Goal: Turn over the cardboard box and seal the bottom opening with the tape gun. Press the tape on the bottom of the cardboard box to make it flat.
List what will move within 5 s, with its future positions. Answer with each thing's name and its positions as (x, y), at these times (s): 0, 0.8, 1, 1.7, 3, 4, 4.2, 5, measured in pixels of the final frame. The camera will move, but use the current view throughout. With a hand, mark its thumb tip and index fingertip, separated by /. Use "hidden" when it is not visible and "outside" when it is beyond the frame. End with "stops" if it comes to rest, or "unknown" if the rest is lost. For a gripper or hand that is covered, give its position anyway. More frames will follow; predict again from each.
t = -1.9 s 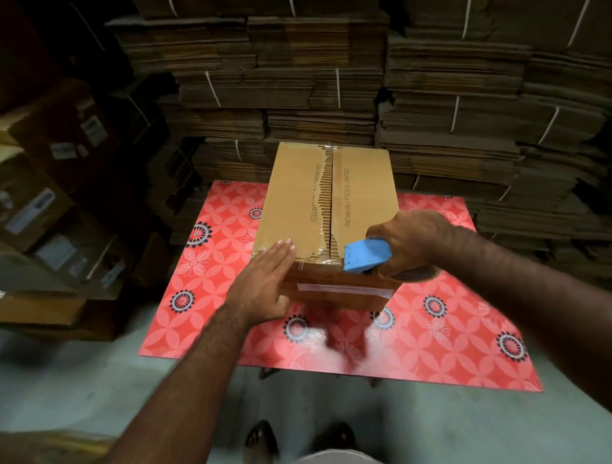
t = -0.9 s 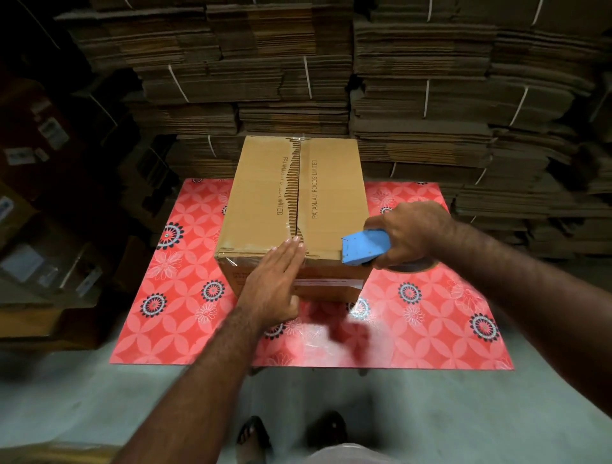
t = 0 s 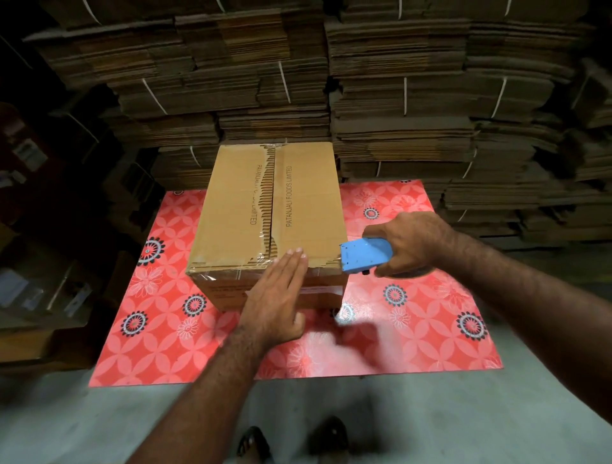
blue tape gun: (375, 255) (389, 263) (397, 266) (384, 273) (389, 305) stops
left hand: (296, 316)/(302, 256) (337, 316)/(347, 263) (336, 314)/(348, 262) (348, 294)/(355, 268) (231, 261)/(234, 242) (190, 275)/(197, 257) (192, 273)/(200, 256) (185, 270)/(184, 249)
right hand: (372, 270)/(368, 239) (389, 279)/(381, 245) (399, 282)/(389, 249) (386, 287)/(382, 265) (295, 250)/(295, 233) (220, 271)/(225, 253) (220, 273)/(223, 253) (227, 276)/(222, 253)

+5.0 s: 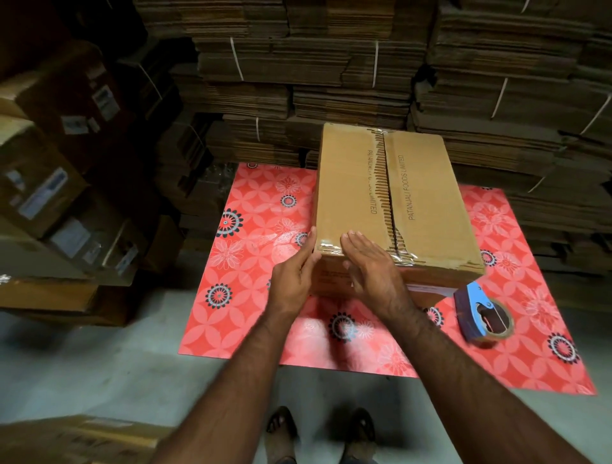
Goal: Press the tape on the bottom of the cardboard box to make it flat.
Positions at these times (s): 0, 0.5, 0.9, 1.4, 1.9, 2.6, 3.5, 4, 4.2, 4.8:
left hand: (317, 254)/(314, 231) (326, 260)/(323, 232) (324, 260)/(330, 243) (329, 260)/(337, 240) (335, 282)/(353, 243) (345, 277)/(352, 250) (351, 261)/(362, 238) (372, 264)/(389, 242) (405, 258)/(402, 242) (409, 264)/(417, 243)
right hand: (350, 264)/(344, 240) (353, 265)/(346, 240) (355, 261)/(348, 240) (350, 258)/(354, 240) (377, 280)/(388, 246) (382, 274)/(392, 247) (391, 263)/(392, 241) (417, 265)/(418, 243) (429, 259)/(426, 239) (439, 264)/(433, 243)

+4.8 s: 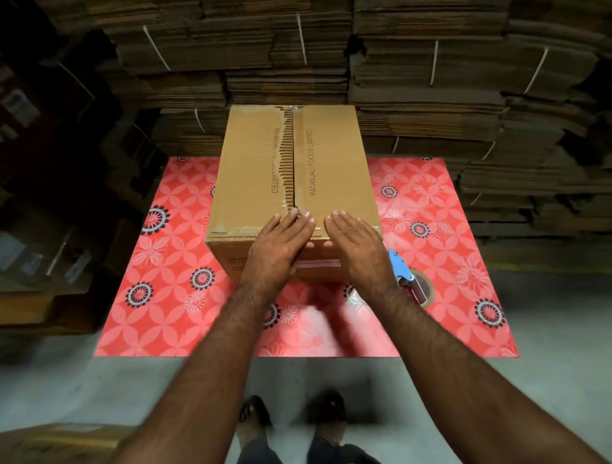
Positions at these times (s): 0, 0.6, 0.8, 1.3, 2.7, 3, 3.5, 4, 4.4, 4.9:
left hand: (302, 244)/(310, 221) (330, 270)/(341, 225) (330, 278)/(339, 234) (335, 274)/(344, 230) (344, 259)/(367, 229) (352, 256)/(367, 230) (372, 244)/(368, 232) (340, 255)/(362, 221) (339, 255)/(365, 228) (318, 277)/(333, 231)
right hand: (337, 241)/(330, 220) (372, 248)/(376, 221) (366, 270)/(375, 232) (369, 273)/(382, 235) (375, 242)/(385, 211) (376, 247)/(385, 212) (391, 258)/(382, 215) (338, 279)/(393, 246) (354, 279)/(397, 239) (370, 279)/(376, 227)

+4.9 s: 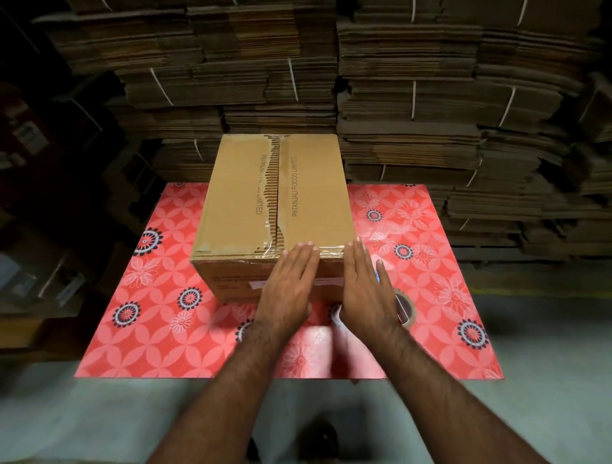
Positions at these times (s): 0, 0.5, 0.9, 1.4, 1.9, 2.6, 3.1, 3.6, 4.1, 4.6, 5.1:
brown cardboard box: (276, 213) (276, 213) (276, 213) (279, 211) (280, 211) (249, 220) (248, 215) (253, 212) (270, 215) (255, 229) (269, 232)
left hand: (297, 294)/(313, 251) (309, 271)/(323, 245) (302, 242)/(304, 226) (228, 182)/(209, 175) (229, 182)/(216, 184) (269, 173)/(251, 159) (251, 264)/(248, 238) (234, 207)/(210, 217) (233, 202)/(221, 195) (219, 258)/(207, 229) (225, 239)/(221, 223)
right hand: (348, 297)/(353, 247) (354, 260)/(344, 242) (356, 241)/(356, 220) (325, 187)/(342, 187) (326, 182)/(347, 186) (281, 263)/(276, 282) (255, 177)/(270, 159) (256, 176)/(277, 155) (312, 219)/(326, 201) (301, 271)/(323, 243) (376, 268)/(380, 275)

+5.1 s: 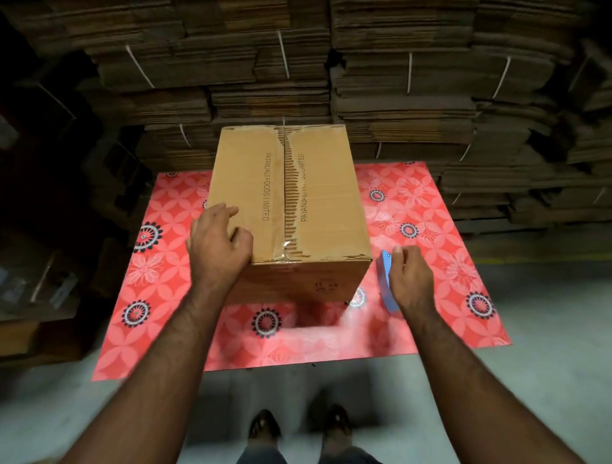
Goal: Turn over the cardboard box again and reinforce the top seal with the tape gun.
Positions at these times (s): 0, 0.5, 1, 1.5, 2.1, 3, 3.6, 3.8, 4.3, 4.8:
blue tape gun: (389, 283) (397, 278) (442, 221) (314, 134) (263, 141) (290, 240) (266, 250) (265, 251) (244, 255) (243, 258)
left hand: (245, 232)/(235, 215) (311, 269)/(312, 268) (364, 190)/(368, 201) (251, 54)/(277, 118) (234, 100)/(243, 107) (210, 226)/(207, 237) (177, 253)/(174, 264) (185, 255)/(182, 268) (181, 255)/(177, 269) (187, 259)/(184, 270)
right hand: (395, 250)/(397, 256) (400, 281)/(404, 275) (423, 241)/(450, 200) (309, 185)/(344, 113) (268, 189)/(286, 113) (293, 262)/(280, 211) (265, 266)/(252, 220) (265, 268)/(254, 224) (243, 270)/(240, 233) (245, 271)/(241, 236)

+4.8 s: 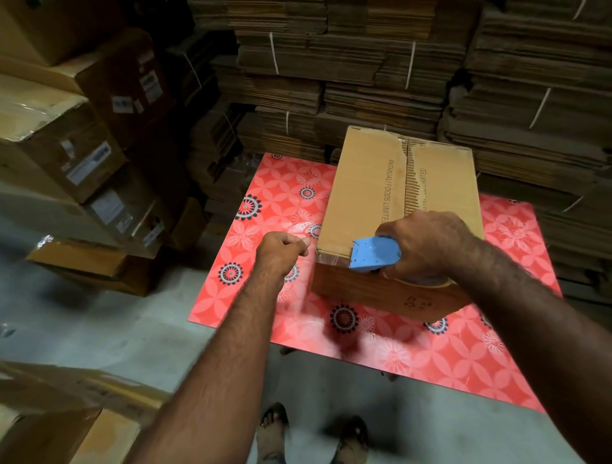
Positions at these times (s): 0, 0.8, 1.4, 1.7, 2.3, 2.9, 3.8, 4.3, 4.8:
blue tape gun: (382, 255) (378, 255) (376, 256) (389, 258) (423, 269) (448, 272) (482, 283) (527, 298) (545, 300)
left hand: (308, 239)/(306, 249) (310, 244)/(316, 226) (330, 287)/(340, 238) (323, 290)/(334, 243) (349, 298)/(351, 249) (355, 316)/(358, 257) (394, 317)/(404, 264) (416, 327)/(414, 265) (440, 330)/(461, 272)
right hand: (378, 267)/(375, 233) (375, 269)/(372, 235) (372, 269)/(373, 238) (385, 272)/(384, 238) (421, 281)/(423, 249) (445, 284)/(441, 246) (479, 296)/(476, 260) (526, 312)/(518, 272) (543, 315)/(531, 271)

